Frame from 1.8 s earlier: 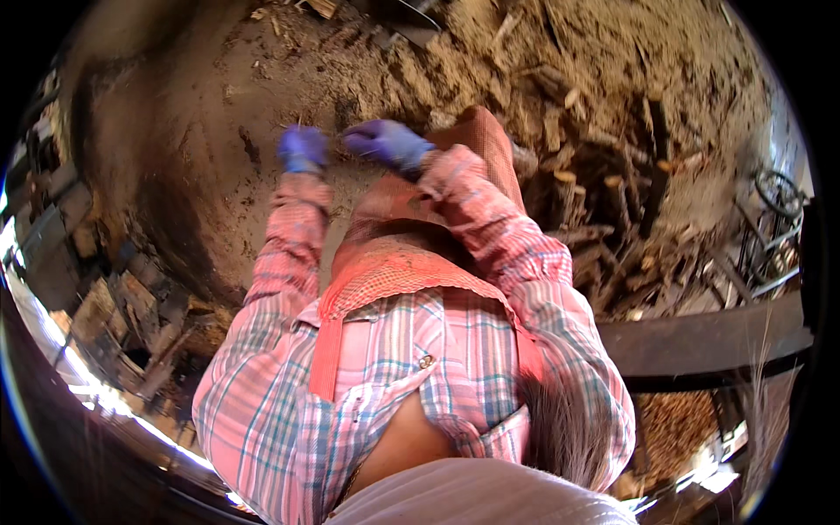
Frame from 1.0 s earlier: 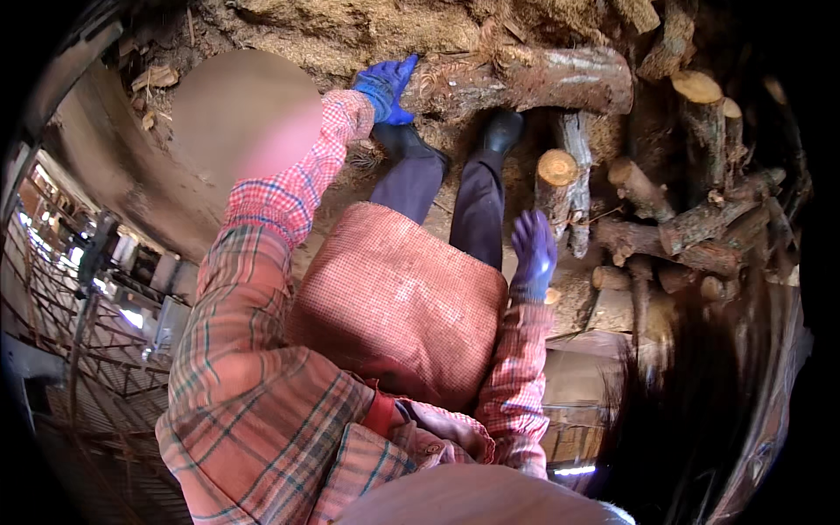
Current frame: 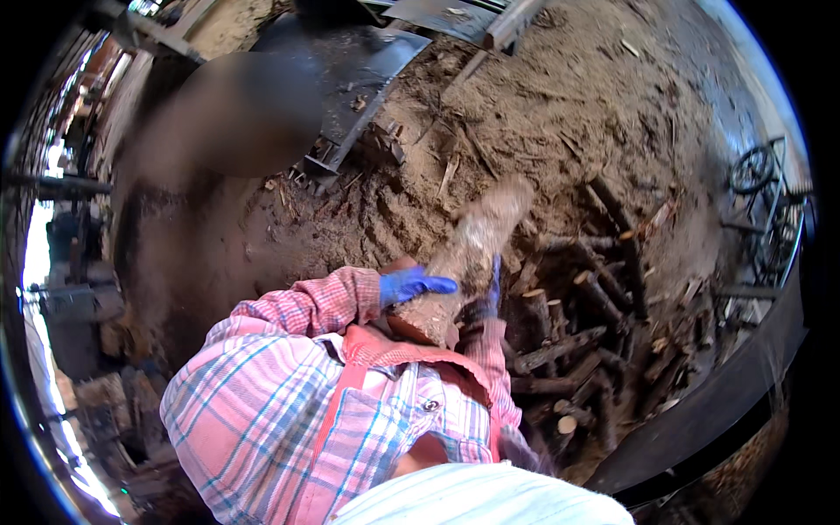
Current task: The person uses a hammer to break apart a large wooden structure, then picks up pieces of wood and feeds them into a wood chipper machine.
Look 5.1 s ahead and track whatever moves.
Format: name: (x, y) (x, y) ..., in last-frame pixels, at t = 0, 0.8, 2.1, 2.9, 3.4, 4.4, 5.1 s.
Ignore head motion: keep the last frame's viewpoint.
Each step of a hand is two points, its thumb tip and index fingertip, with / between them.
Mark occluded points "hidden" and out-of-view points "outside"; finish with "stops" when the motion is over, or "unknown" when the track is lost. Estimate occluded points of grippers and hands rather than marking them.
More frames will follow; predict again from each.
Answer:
thick reddish-brown log: (465, 260) (362, 88) (410, 45) (399, 36) (377, 44) stops
left hand: (446, 287)/(451, 286) (367, 109)/(385, 119) (448, 33)/(424, 77) (417, 36)/(411, 57) (422, 55)/(417, 74) (415, 46)/(406, 72) (412, 43)/(403, 64)
right hand: (491, 254)/(469, 250) (413, 129)/(402, 138) (486, 71)/(471, 78) (454, 33)/(441, 43) (436, 75)/(445, 68) (430, 67)/(437, 57) (430, 59)/(435, 58)

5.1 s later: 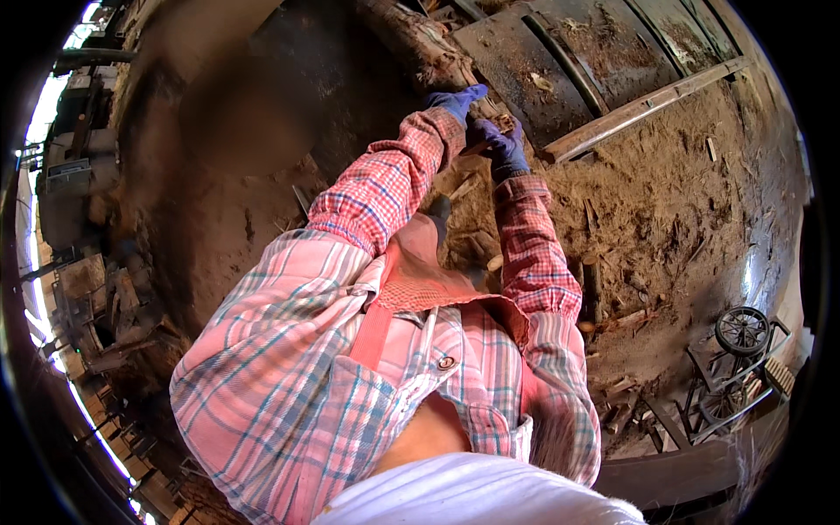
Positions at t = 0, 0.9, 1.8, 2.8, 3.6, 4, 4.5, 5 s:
thick reddish-brown log: (441, 63) (378, 173) (410, 179) (423, 52) (438, 71) (443, 65) (419, 49) (452, 150)
left hand: (480, 90)/(459, 105) (409, 263)/(402, 230) (406, 190)/(441, 180) (442, 59)/(442, 65) (473, 105)/(459, 116) (479, 84)/(455, 99) (406, 58)/(421, 65) (443, 175)/(458, 160)
right hand: (489, 125)/(499, 115) (384, 128)/(379, 113) (458, 258)/(472, 217) (482, 93)/(463, 90) (518, 145)/(476, 140) (526, 118)/(484, 111) (475, 95)/(432, 86) (500, 231)/(485, 220)

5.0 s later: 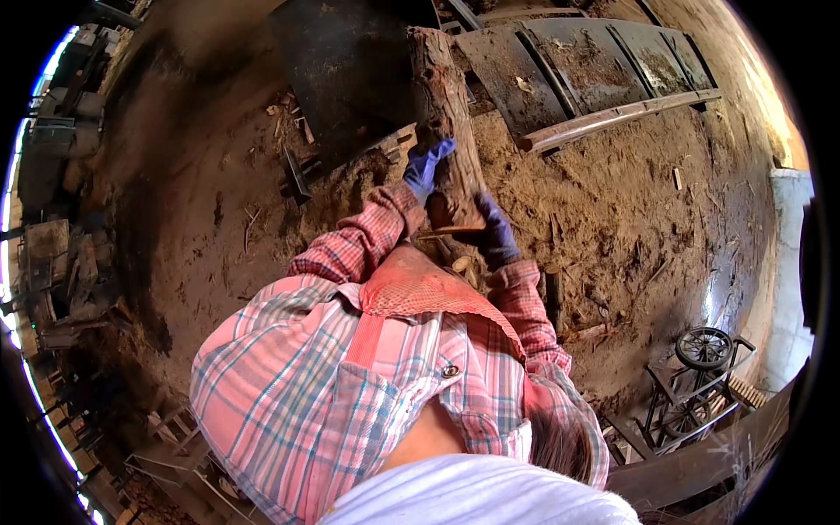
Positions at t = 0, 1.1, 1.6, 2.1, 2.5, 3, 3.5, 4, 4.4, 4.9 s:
thick reddish-brown log: (446, 126) (453, 68) (410, 68) (426, 168) (312, 183) hidden hidden hidden hidden hidden
left hand: (435, 148)/(447, 140) (466, 84)/(466, 98) (397, 67)/(412, 68) (409, 249)/(391, 233) (324, 281)/(339, 264) (36, 219)/(37, 193) (331, 380)/(338, 382) (346, 219)/(352, 223) (308, 311)/(305, 307) (301, 319)/(298, 320)
right hand: (483, 196)/(468, 191) (518, 121)/(490, 114) (453, 106)/(438, 115) (437, 139)/(414, 149) (336, 169)/(319, 181) (154, 178)/(158, 179) (231, 183)/(240, 185) (217, 222)/(225, 217) (217, 328)/(225, 321) (270, 376)/(273, 377)

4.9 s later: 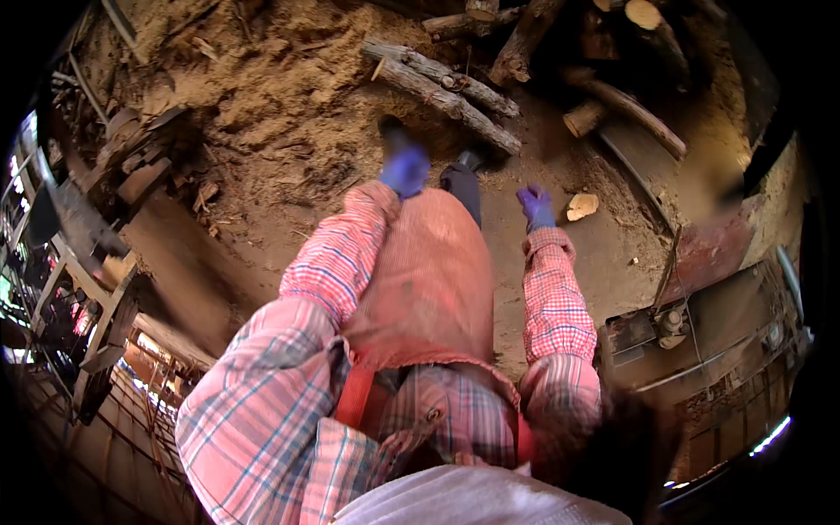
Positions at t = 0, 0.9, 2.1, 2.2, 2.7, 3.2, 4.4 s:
medium gray-barked log with a knot: (449, 105) (406, 120) (59, 232) (56, 226) (40, 197) hidden hidden
thin gray-barked log: (444, 75) (416, 80) hidden hidden hidden hidden hidden
left hand: (417, 153)/(425, 157) (423, 129)/(425, 127) (59, 239)/(63, 223) (56, 234)/(60, 220) (36, 208)/(42, 194) unknown
right hand: (520, 190)/(522, 185) (445, 120)/(456, 107) unknown

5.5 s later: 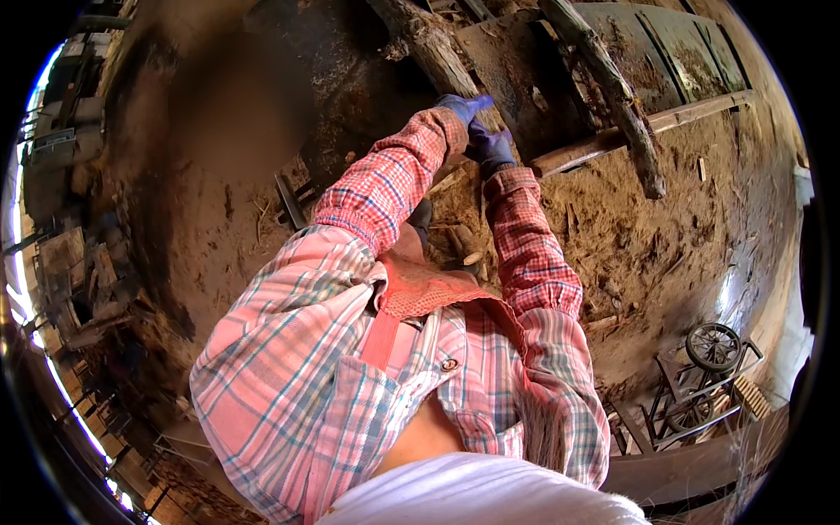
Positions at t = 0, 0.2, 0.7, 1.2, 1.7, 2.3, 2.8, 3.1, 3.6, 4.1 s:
medium gray-barked log with a knot: (436, 55) (441, 55) (396, 41) (437, 76) (428, 67) (417, 44) (422, 86) (430, 63) (443, 63) (396, 50)
left hand: (482, 101)/(473, 117) (486, 99)/(476, 117) (421, 96)/(430, 79) (473, 125)/(452, 125) (457, 103)/(448, 101) (460, 79)/(455, 82) (459, 130)/(449, 142) (483, 102)/(479, 108) (486, 94)/(477, 103) (414, 71)/(415, 79)
right hand: (458, 149)/(464, 124) (457, 150)/(464, 122) (414, 110)/(440, 95) (455, 185)/(462, 151) (445, 166)/(450, 129) (445, 114)/(485, 101) (467, 167)/(444, 164) (494, 132)/(474, 137) (488, 122)/(472, 125) (433, 109)/(421, 124)

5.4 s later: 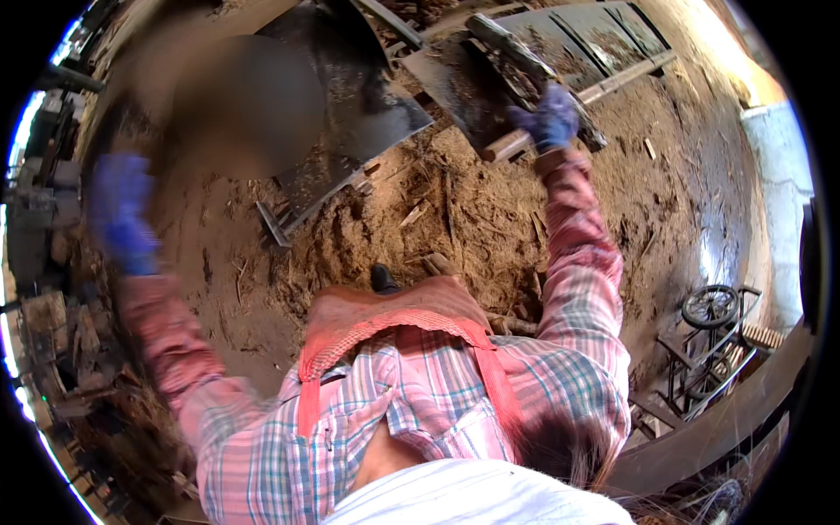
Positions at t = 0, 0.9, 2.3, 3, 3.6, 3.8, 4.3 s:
thin gray-barked log: (538, 74) (412, 171) (408, 76) (402, 94) (415, 87) (405, 86) (387, 137)
left hand: (128, 178)/(130, 156) (431, 195)/(435, 189) (446, 99)/(445, 112) (454, 139)/(412, 138) (447, 111)/(456, 122) (443, 115)/(447, 124) (404, 198)/(409, 188)
right hand: (512, 118)/(547, 93) (456, 221)/(437, 221) (435, 136)/(438, 128) (462, 152)/(438, 152) (464, 139)/(446, 142) (459, 144)/(443, 153) (447, 179)/(438, 203)

